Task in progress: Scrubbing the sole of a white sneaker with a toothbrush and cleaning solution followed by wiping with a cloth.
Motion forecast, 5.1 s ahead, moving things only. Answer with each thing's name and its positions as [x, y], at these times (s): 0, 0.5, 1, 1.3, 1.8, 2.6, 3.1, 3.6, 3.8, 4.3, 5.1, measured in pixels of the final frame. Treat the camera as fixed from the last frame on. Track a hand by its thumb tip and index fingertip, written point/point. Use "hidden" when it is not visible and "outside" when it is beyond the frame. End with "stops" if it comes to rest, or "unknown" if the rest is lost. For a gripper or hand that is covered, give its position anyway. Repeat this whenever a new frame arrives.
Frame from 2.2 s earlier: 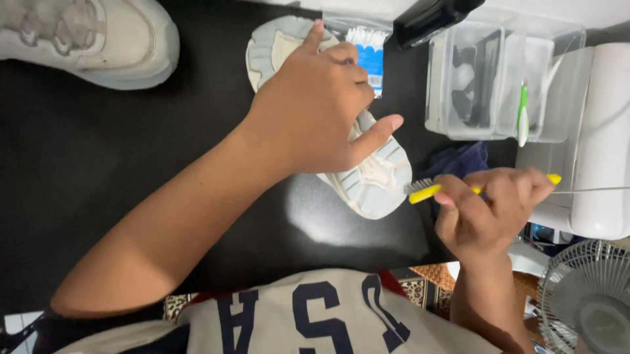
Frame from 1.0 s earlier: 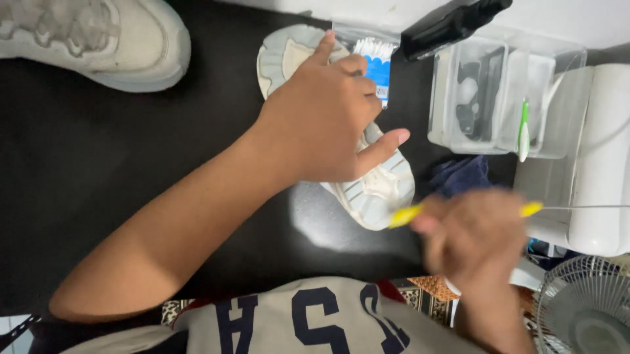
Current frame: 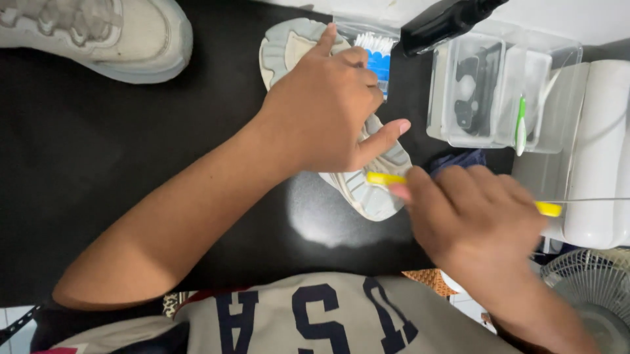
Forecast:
yellow toothbrush: [465, 194] [458, 195] [487, 195] [489, 186] [473, 202] [479, 182] [486, 182] [486, 170] [494, 168] [488, 167] [481, 174]
right hand: [389, 187]/[423, 190] [393, 187]/[414, 186] [411, 179]/[444, 196] [440, 170]/[451, 169] [434, 182]/[439, 174] [426, 159]/[438, 158] [431, 158]/[443, 163] [427, 149]/[445, 162] [425, 144]/[452, 166] [433, 159]/[446, 159] [419, 173]/[433, 173]

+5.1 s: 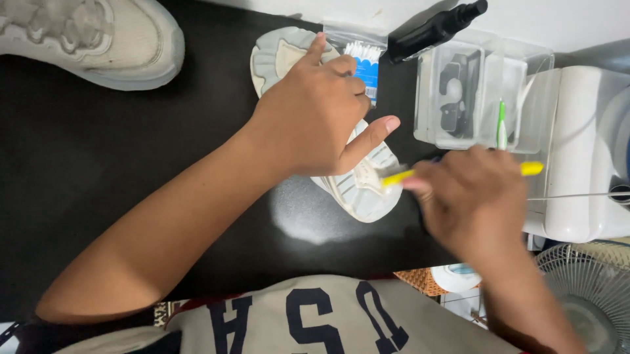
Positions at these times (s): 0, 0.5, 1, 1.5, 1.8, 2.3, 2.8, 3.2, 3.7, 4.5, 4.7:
yellow toothbrush: [462, 174] [462, 195] [467, 193] [467, 183] [457, 187] [451, 206] [448, 207] [466, 193] [418, 234] [438, 223] [446, 230]
left hand: [393, 126]/[345, 121] [396, 127]/[342, 122] [396, 125]/[343, 120] [394, 127]/[343, 120] [394, 128]/[343, 121] [394, 130]/[342, 123] [395, 130]/[348, 118] [397, 129]/[348, 113] [399, 131]/[347, 117] [399, 130]/[331, 126] [398, 130]/[336, 124]
right hand: [404, 175]/[418, 174] [421, 187]/[427, 182] [423, 197]/[433, 193] [410, 191]/[420, 195] [403, 200]/[411, 193] [415, 211]/[410, 212] [395, 215]/[403, 214] [427, 192]/[428, 195] [382, 235]/[387, 228] [355, 226]/[405, 228] [369, 232]/[423, 245]

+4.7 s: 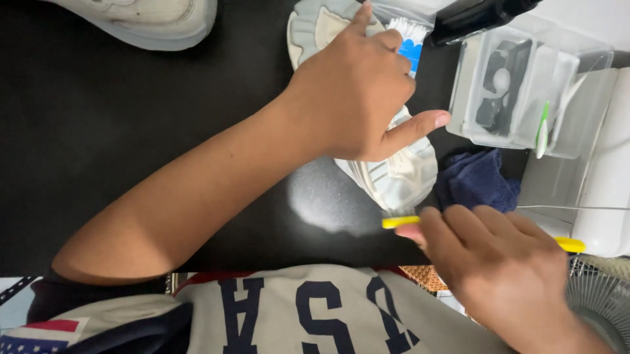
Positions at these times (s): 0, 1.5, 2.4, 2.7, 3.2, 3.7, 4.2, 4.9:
yellow toothbrush: [482, 233] [516, 202] [511, 204] [496, 207] [467, 234] [467, 236] [476, 229] [472, 223]
left hand: [444, 120]/[371, 109] [438, 107]/[377, 107] [439, 114]/[377, 105] [442, 115]/[382, 105] stops
right hand: [397, 227]/[454, 246] [440, 185]/[481, 213] [454, 181]/[476, 200] [460, 185]/[463, 202] [434, 211]/[438, 213] [441, 217]/[437, 213] [445, 213]/[448, 207] [449, 206]/[447, 200]

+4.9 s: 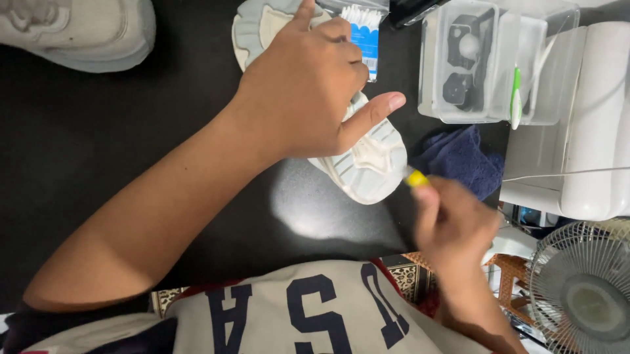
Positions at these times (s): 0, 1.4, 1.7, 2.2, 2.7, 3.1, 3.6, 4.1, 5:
yellow toothbrush: [451, 204] [552, 97] stops
navy blue cloth: [458, 162] [465, 178] [384, 186] [424, 238] [367, 195] [444, 240] [400, 177] [382, 170] [428, 173]
left hand: [398, 103]/[342, 94] [391, 102]/[340, 94] [388, 96]/[346, 93] [391, 98]/[341, 98] [385, 103]/[345, 93] [389, 102]/[345, 97] [388, 98]/[343, 95] stops
right hand: [423, 189]/[424, 183] [456, 183]/[478, 145] [367, 219]/[361, 176] [433, 276]/[406, 230] [334, 234]/[318, 216] [451, 274]/[415, 258] [388, 193]/[383, 155] [377, 206]/[355, 148] [405, 155]/[401, 133]

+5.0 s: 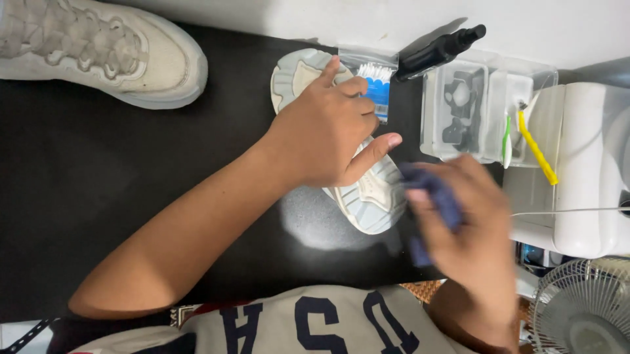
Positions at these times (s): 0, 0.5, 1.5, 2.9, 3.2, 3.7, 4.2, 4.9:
navy blue cloth: [430, 208] [432, 244] [405, 199] [385, 205] [409, 208] [404, 216] [386, 214] [422, 213]
right hand: [410, 192]/[406, 172] [414, 244]/[405, 219] [390, 205]/[386, 175] [359, 230]/[373, 183] [411, 196]/[418, 176] [386, 222]/[391, 202] [383, 227]/[370, 202] [410, 209]/[432, 170]

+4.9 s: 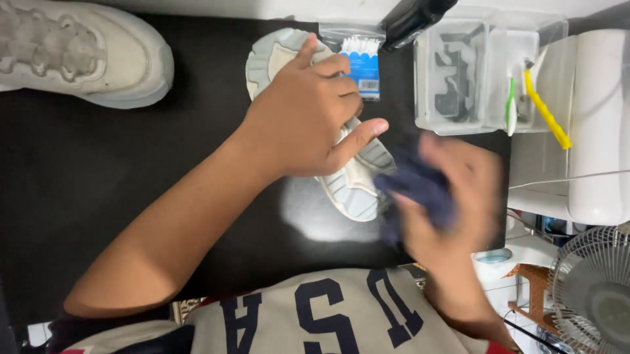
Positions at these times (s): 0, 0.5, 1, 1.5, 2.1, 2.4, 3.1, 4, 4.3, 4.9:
navy blue cloth: [415, 193] [443, 197] [451, 203] [391, 197] [360, 198] [346, 196] [398, 214] [459, 182] [472, 173] [472, 173]
green and white toothbrush: [511, 105] [511, 105] [511, 105] [511, 105] [511, 105] [511, 105] [511, 105] [511, 105] [511, 105] [521, 135]
left hand: [382, 128]/[342, 120] [383, 129]/[344, 114] [381, 129]/[345, 111] [389, 131]/[348, 115] [384, 125]/[345, 122] [379, 121]/[346, 120] [374, 115]/[340, 122] [369, 120]/[344, 120] [369, 119]/[350, 115] [372, 123]/[342, 123]
right hand: [402, 189]/[424, 144] [496, 179]/[458, 151] [523, 199]/[476, 159] [395, 222]/[386, 182] [367, 204]/[357, 168] [376, 184]/[365, 162] [412, 229]/[386, 202] [448, 187]/[472, 157] [463, 158]/[509, 144] [554, 168]/[538, 140]

